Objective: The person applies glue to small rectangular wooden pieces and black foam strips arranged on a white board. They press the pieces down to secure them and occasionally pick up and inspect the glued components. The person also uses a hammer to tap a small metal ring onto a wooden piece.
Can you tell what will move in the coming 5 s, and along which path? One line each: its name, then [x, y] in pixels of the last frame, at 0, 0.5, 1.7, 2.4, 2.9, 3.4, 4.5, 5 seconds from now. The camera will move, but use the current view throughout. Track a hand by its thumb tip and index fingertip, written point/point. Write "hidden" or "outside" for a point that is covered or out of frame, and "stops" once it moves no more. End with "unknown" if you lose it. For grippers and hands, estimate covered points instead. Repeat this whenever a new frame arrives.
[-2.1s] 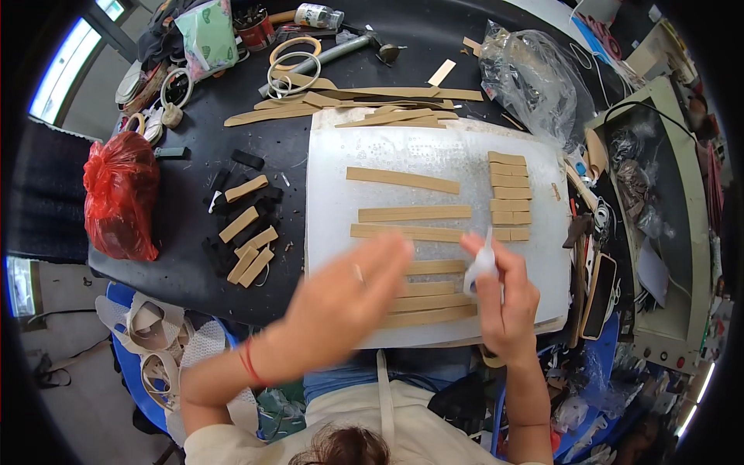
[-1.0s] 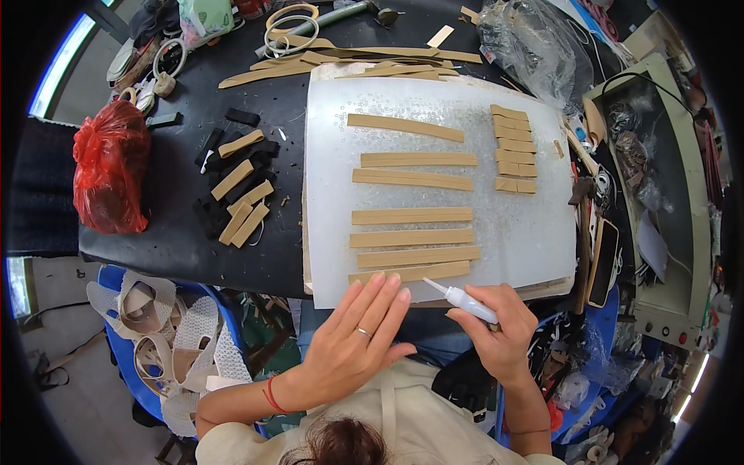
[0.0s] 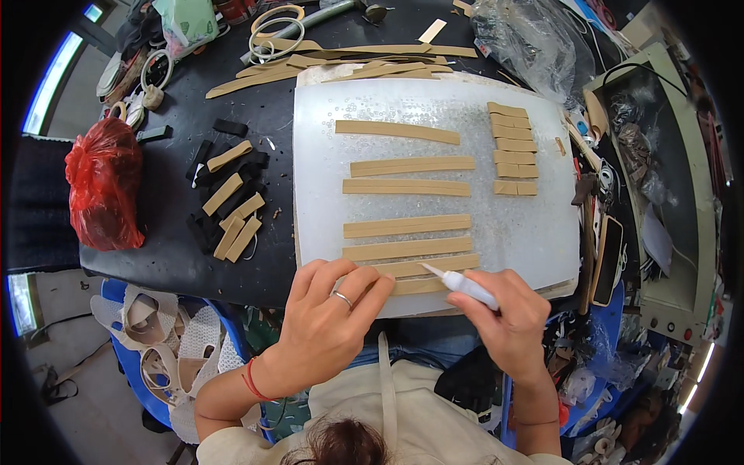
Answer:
small white glue bottle: [467, 287] [456, 272] [467, 208] [457, 188] [446, 151] [531, 229] [445, 329] [437, 330]
left hand: [359, 306]/[380, 280] [352, 290]/[377, 261] [338, 225]/[378, 196] [354, 208]/[388, 174] [336, 179]/[377, 143] [315, 233]/[338, 184] [374, 317]/[398, 290] [380, 326]/[399, 295]
right hand: [451, 298]/[469, 274] [439, 283]/[456, 259] [450, 218]/[465, 199] [439, 200]/[453, 178] [429, 159]/[442, 146] [512, 233]/[522, 219] [435, 336]/[445, 312] [422, 337]/[437, 311]

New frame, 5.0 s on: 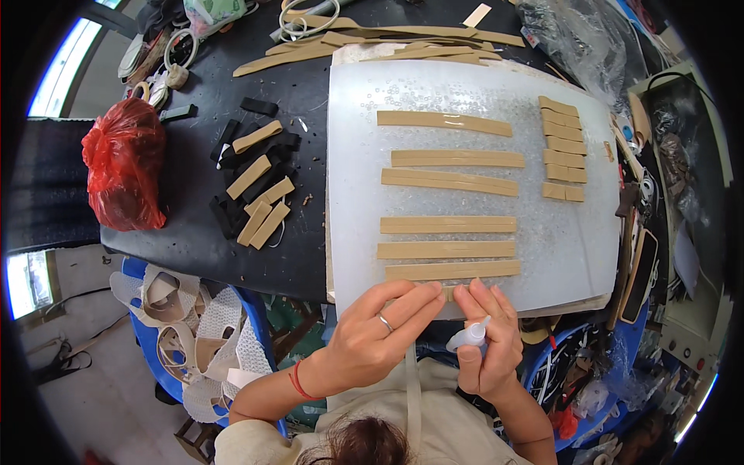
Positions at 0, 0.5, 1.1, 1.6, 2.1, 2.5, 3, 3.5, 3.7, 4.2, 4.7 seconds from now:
small white glue bottle: [468, 337] [476, 323] [528, 312] [497, 313] [483, 315] [479, 312] [464, 311] [472, 305] [485, 312] [525, 299] [485, 298]
tan strip: [450, 294] [453, 294] [444, 309] stops
tan strip: [452, 271] [452, 271] [452, 271] [460, 270] [458, 270] [453, 269] [452, 271] [464, 278] [455, 295] [444, 295] [444, 295]
left hand: [409, 326]/[433, 296] [412, 319]/[443, 286] [365, 314]/[380, 278] [429, 313]/[438, 281] [409, 298]/[440, 270] [409, 307]/[437, 270] [418, 314]/[442, 277] [411, 297]/[446, 272] [398, 296]/[435, 277] [394, 315]/[388, 274] [402, 288]/[431, 254]
right hand: [453, 343]/[471, 317] [456, 330]/[473, 304] [516, 313]/[537, 287] [484, 320]/[498, 293] [471, 324]/[483, 295] [463, 320]/[480, 289] [451, 317]/[472, 290] [462, 312]/[477, 288] [474, 317]/[489, 293] [514, 302]/[528, 276] [481, 305]/[483, 272]

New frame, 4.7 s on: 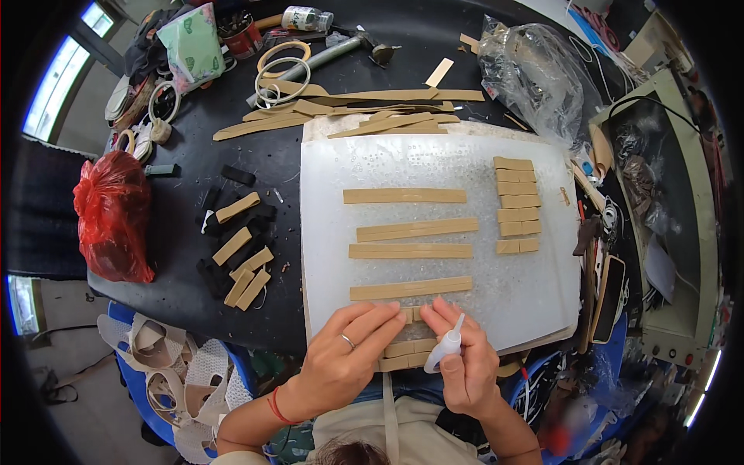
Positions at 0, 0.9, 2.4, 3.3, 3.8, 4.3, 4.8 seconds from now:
small white glue bottle: [446, 348] [435, 355] [451, 322] [429, 323] [437, 314] [467, 301] [475, 298]
tan strip: [412, 288] [412, 288] [419, 289] [411, 291] [417, 290] [411, 313] [411, 313]
tan strip: [410, 251] [410, 251] [410, 251] [410, 251] [410, 251] [410, 251] [411, 276]
left hand: [374, 342]/[397, 313] [384, 359]/[400, 323] [384, 322]/[402, 288] [379, 328]/[396, 294] [385, 322]/[414, 288] [358, 307]/[392, 283] [354, 317]/[380, 283]
right hand: [443, 354]/[444, 324] [421, 359]/[434, 330] [446, 327]/[447, 297] [416, 335]/[430, 304] [435, 318]/[439, 306] [460, 311]/[462, 286] [458, 311]/[478, 286]

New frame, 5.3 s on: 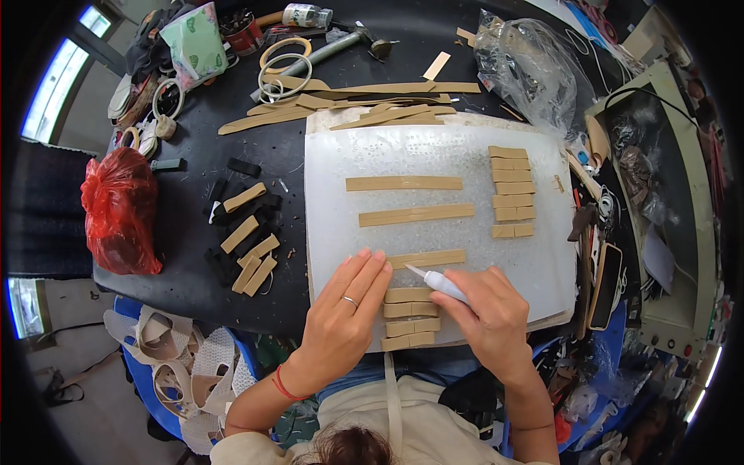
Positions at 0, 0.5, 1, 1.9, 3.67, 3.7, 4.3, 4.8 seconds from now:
small white glue bottle: [443, 285] [483, 289] [451, 290] [441, 294] [450, 260] [456, 260] [465, 261] [472, 272]
tan strip: [412, 260] [411, 261] [414, 262] [414, 263] [411, 279] stops
tan strip: [416, 214] [416, 214] [416, 214] [416, 214] [407, 241] stops
left hand: [363, 301]/[385, 268] [368, 321]/[370, 280] [379, 286]/[399, 262] [385, 295]/[407, 266] [363, 282]/[379, 250] [363, 283]/[379, 251] [348, 285]/[376, 248] [368, 305]/[372, 262]
right hand: [437, 299]/[450, 274] [476, 295]/[484, 266] [448, 293]/[445, 272] [432, 299]/[440, 277] [444, 273]/[456, 248] [445, 273]/[457, 248] [454, 269]/[467, 251] [463, 278]/[467, 249]

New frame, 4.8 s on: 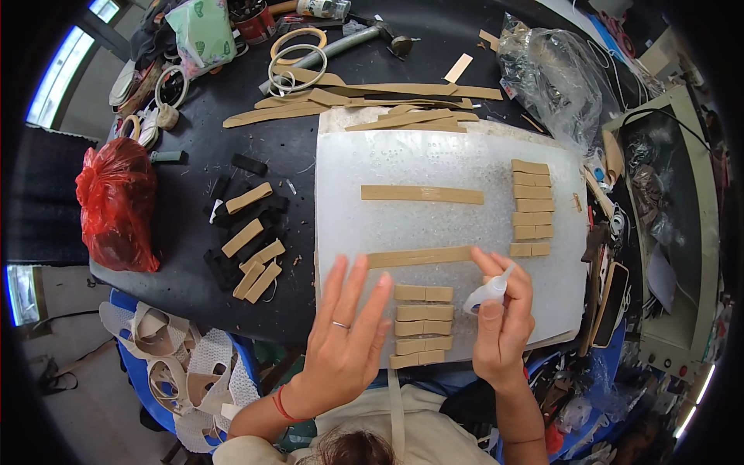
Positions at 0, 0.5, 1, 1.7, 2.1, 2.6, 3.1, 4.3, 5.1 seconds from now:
small white glue bottle: [488, 292] [458, 290] [454, 290] [447, 280] [454, 292] [490, 253] [456, 254] [445, 247] [513, 261]
tan strip: [418, 257] [422, 254] [420, 254] [423, 256] [428, 287] stops
tan strip: [422, 194] [422, 194] [422, 194] [422, 194] [422, 194] [420, 227] [421, 229] [422, 228] [417, 212]
left hand: [377, 320]/[384, 277] [377, 284]/[405, 257] [376, 287]/[403, 258] [388, 290]/[420, 252] [372, 282]/[409, 260] [340, 275]/[355, 227] [393, 257]/[409, 226] [380, 263]/[416, 224] [426, 330]/[437, 268]
right hand: [479, 298]/[484, 267] [459, 292]/[453, 272] [451, 290]/[449, 272] [445, 287]/[445, 272] [455, 288]/[452, 265] [479, 257]/[490, 227] [460, 254]/[449, 229] [448, 244]/[441, 229] [522, 258]/[503, 252]

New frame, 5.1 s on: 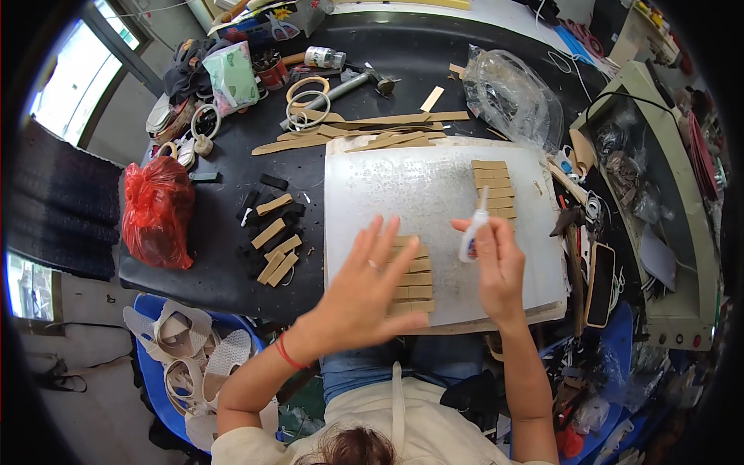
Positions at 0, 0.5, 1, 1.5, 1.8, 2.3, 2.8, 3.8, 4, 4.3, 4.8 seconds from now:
small white glue bottle: [474, 232] [546, 258] [525, 260] [502, 245] [508, 253] [520, 263] [518, 264] [444, 166] [486, 171] [517, 267] [493, 295]
tan strip: [413, 307] [424, 277] [426, 288] [426, 288] [426, 288] [445, 266] [480, 215] stops
tan strip: [414, 293] [414, 293] [414, 293] [414, 293] [414, 293] [443, 246] [475, 201] stops
tan strip: [414, 279] [414, 279] [414, 279] [414, 279] [414, 279] [442, 234] [472, 190] stops
tan strip: [416, 265] [416, 265] [416, 265] [416, 265] [416, 265] [442, 224] [471, 181] stops
tan strip: [416, 252] [416, 252] [416, 252] [416, 252] [416, 252] [440, 213] [467, 172] stops
tan strip: [402, 242] [402, 242] [402, 242] [402, 242] [402, 242] [436, 202] [460, 164] stops
tan strip: [402, 212] [400, 206] [394, 201] [394, 201] [394, 201] [413, 193] [454, 153] stops
bunch of tan strips: [395, 139] [395, 139] [395, 139] [395, 139] [395, 139] [395, 139] [406, 138] [380, 114] [389, 159] [389, 202] [396, 258]
left hand: [412, 300]/[414, 244] [437, 290]/[423, 224] [409, 289]/[417, 242] [409, 289]/[415, 278] [405, 282]/[410, 256] [438, 255]/[414, 203] [412, 146]/[400, 129] [371, 120]/[373, 108] [381, 166]/[385, 146] [406, 251]/[392, 196] [428, 348]/[411, 292]
right hand: [478, 227]/[467, 229] [556, 254]/[541, 247] [535, 256]/[521, 249] [503, 248]/[500, 246] [513, 254]/[503, 249] [529, 261]/[515, 256] [527, 262]/[513, 256] [439, 178]/[445, 157] [486, 175]/[485, 156] [523, 266]/[516, 252] [498, 297]/[493, 280]

